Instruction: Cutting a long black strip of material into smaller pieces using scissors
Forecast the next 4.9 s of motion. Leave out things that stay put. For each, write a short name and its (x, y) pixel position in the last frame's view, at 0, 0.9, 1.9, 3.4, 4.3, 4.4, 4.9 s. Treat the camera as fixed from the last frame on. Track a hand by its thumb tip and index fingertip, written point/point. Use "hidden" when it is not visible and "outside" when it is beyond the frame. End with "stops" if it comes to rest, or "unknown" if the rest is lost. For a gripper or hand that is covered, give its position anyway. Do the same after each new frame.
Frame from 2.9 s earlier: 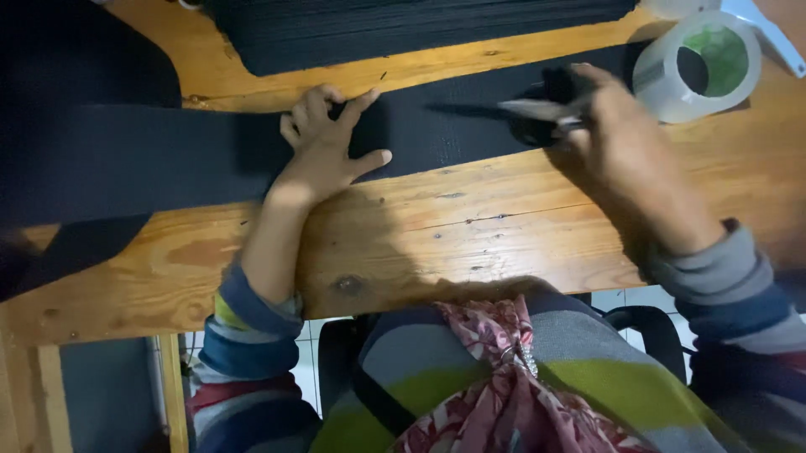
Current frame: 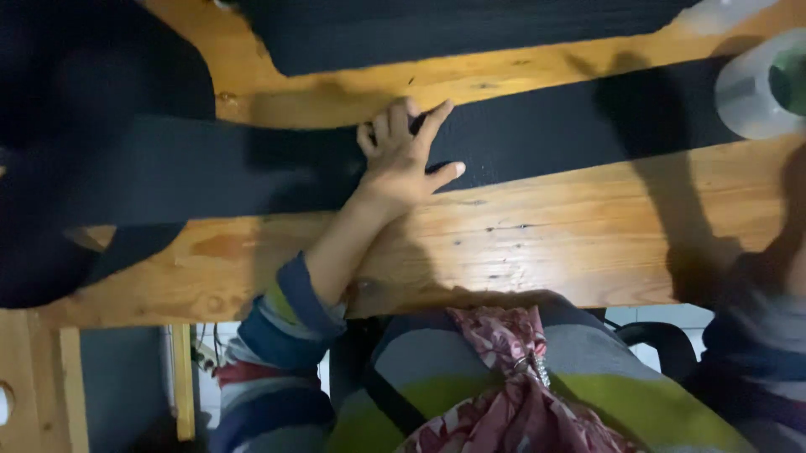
black-handled scissors: hidden (531, 102) (529, 117) (537, 114) (540, 88) (539, 93) (548, 93)
right hand: (765, 159)/(759, 162) (513, 136)/(513, 144) (501, 148)/(502, 142) (520, 141)/(514, 135) (509, 130)/(510, 134) (508, 136)/(509, 138) (549, 129)/(551, 122)

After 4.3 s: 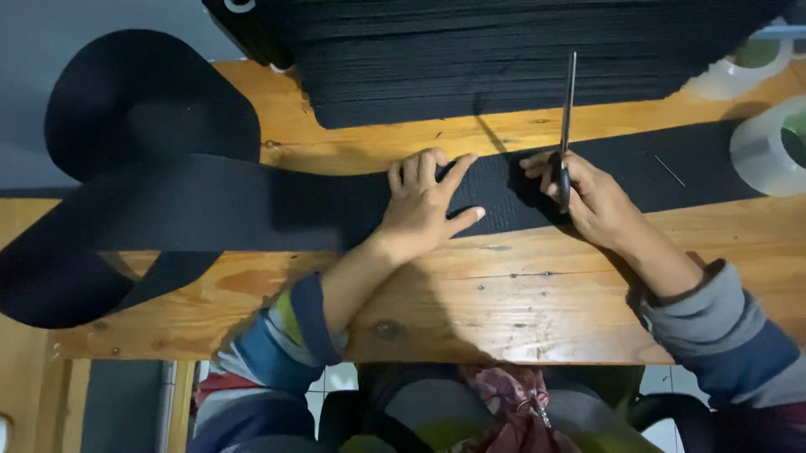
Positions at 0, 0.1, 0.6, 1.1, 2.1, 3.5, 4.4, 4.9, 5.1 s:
black-handled scissors: (564, 145) (564, 149) (570, 150) (619, 131) (590, 147) (545, 191) (597, 133) (593, 128) (593, 128)
left hand: (477, 216)/(473, 155) (477, 217)/(473, 158) (483, 217)/(475, 163) (479, 215)/(469, 158) (483, 220)/(474, 162) (479, 232)/(498, 197) (480, 228)/(507, 179) stops
right hand: (536, 182)/(536, 186) (536, 187)/(535, 190) (573, 183)/(574, 178) (631, 160)/(627, 136) (605, 178)/(614, 149) (567, 230)/(580, 185) (633, 157)/(643, 119) (528, 202)/(528, 155) (516, 195)/(504, 171)

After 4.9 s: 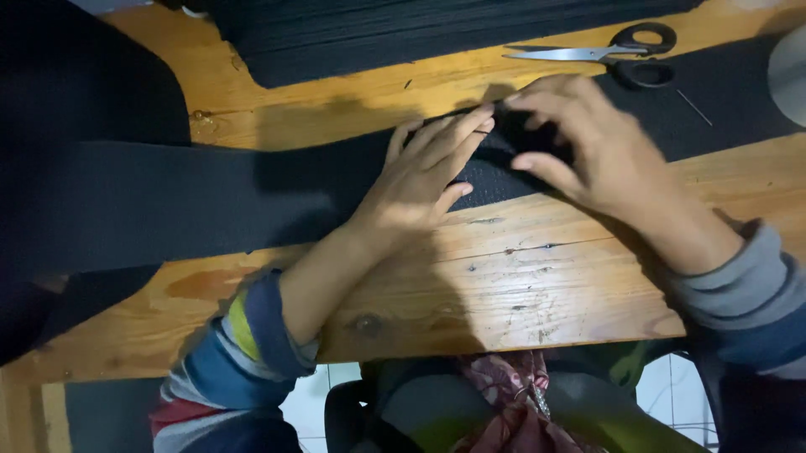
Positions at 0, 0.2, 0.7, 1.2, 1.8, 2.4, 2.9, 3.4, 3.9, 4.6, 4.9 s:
black-handled scissors: (602, 53) (602, 53) (602, 53) (602, 53) (608, 53) (573, 86) (547, 86) (549, 97) (541, 105) (546, 106) (549, 106)
long black elastic strip: (233, 201) (233, 201) (233, 201) (233, 201) (233, 201) (233, 201) (232, 200) (236, 197) (234, 204) (247, 207) (250, 205)
small black thread scrap: (482, 132) (491, 134) (569, 223) hidden hidden hidden hidden hidden hidden hidden hidden
left hand: (464, 193)/(489, 128) (462, 191)/(486, 134) (465, 183)/(473, 132) (467, 182)/(470, 127) (465, 183)/(463, 118) (465, 186)/(454, 96) (439, 153)/(426, 112) (447, 152)/(431, 99) (426, 117)/(446, 93) (452, 116)/(457, 108) (454, 116)/(458, 116)
right hand: (518, 161)/(517, 98) (504, 153)/(486, 122) (602, 201)/(565, 197) (732, 89)/(713, 94) (689, 59)/(680, 25) (539, 131)/(543, 112) (525, 136)/(528, 118) (524, 139)/(533, 122) (522, 143)/(528, 118) (522, 150)/(540, 128) (522, 151)/(543, 127)

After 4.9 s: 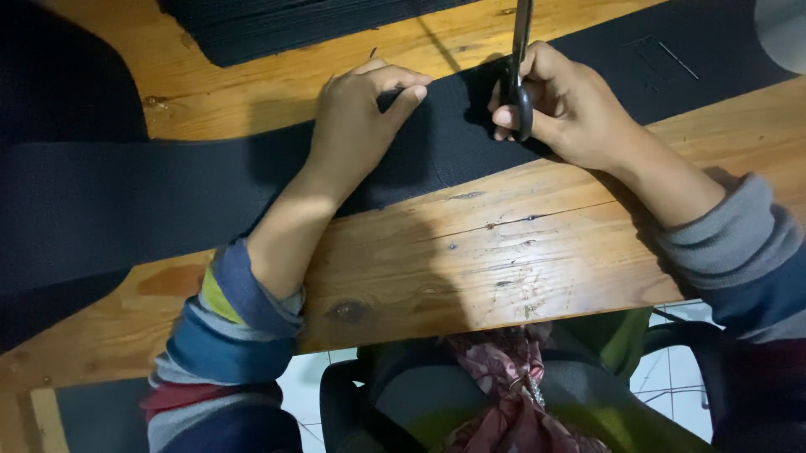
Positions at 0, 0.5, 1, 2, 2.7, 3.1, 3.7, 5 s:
black-handled scissors: (518, 63) (519, 66) (520, 65) (520, 63) (519, 66) (519, 69) (525, 66) (547, 47)
left hand: (423, 85)/(429, 86) (421, 93)/(396, 106) (417, 93)/(413, 101) (422, 98)/(416, 104) (422, 100)/(412, 103) (421, 100)/(412, 104) (420, 100)/(408, 105) (422, 102)/(416, 103)
right hand: (497, 119)/(519, 91) (499, 119)/(511, 93) (499, 121)/(513, 94) (489, 128)/(491, 108) (492, 125)/(494, 107) (494, 127)/(494, 107) (496, 123)/(496, 104) (510, 92)/(520, 66)

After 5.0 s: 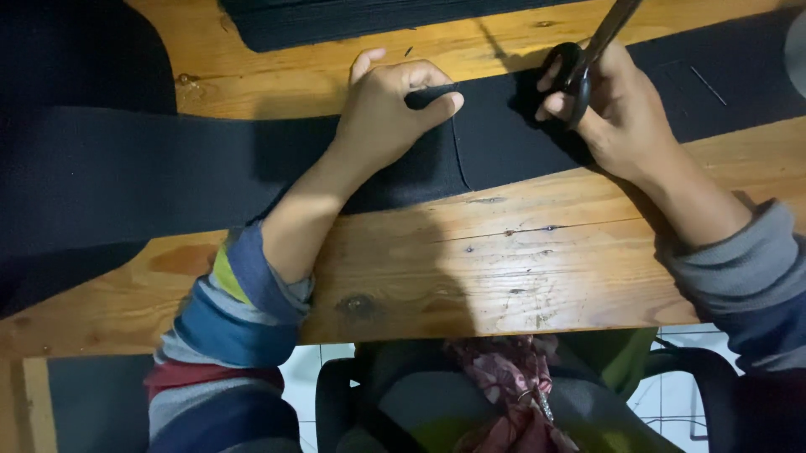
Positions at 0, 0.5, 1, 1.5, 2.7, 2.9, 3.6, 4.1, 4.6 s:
black-handled scissors: (591, 55) (592, 58) (591, 66) (563, 76) (559, 83) (556, 84) (563, 81) (574, 95) (573, 97)
left hand: (458, 100)/(450, 101) (455, 103)/(448, 98) (457, 104)/(458, 89) (456, 101)/(457, 83) (458, 107)/(440, 104) (460, 106)/(442, 107) (457, 99)/(455, 99) (455, 100)/(453, 99) (454, 101)/(449, 105)
right hand: (547, 98)/(558, 73) (548, 100)/(563, 75) (542, 112)/(558, 86) (524, 125)/(531, 97) (520, 133)/(521, 105) (520, 134)/(522, 103) (523, 129)/(530, 100) (534, 138)/(553, 104) (530, 138)/(540, 110)

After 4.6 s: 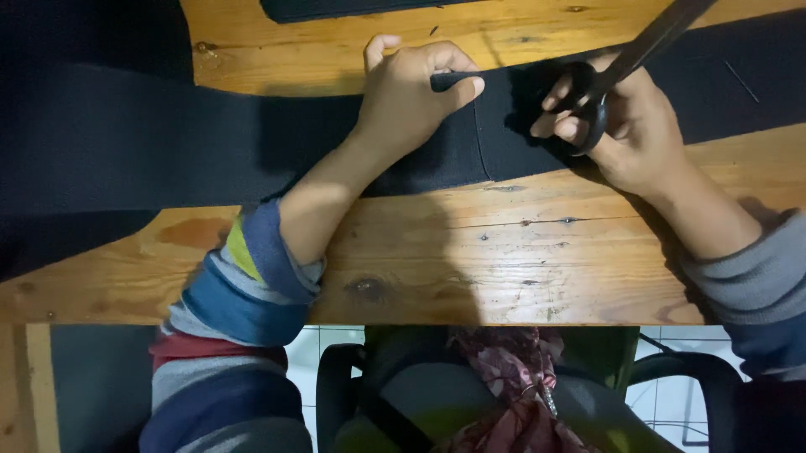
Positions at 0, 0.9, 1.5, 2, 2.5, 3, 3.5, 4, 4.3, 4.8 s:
black-handled scissors: (606, 81) (612, 49) (604, 62) (614, 82) (601, 89) (621, 70) (616, 69) (610, 62) stops
right hand: (558, 123)/(570, 93) (561, 101)/(570, 72) (561, 111)/(567, 80) (561, 125)/(565, 95) (555, 136)/(559, 108) (569, 116)/(586, 82) (568, 117)/(589, 75) (561, 113)/(573, 79) stops

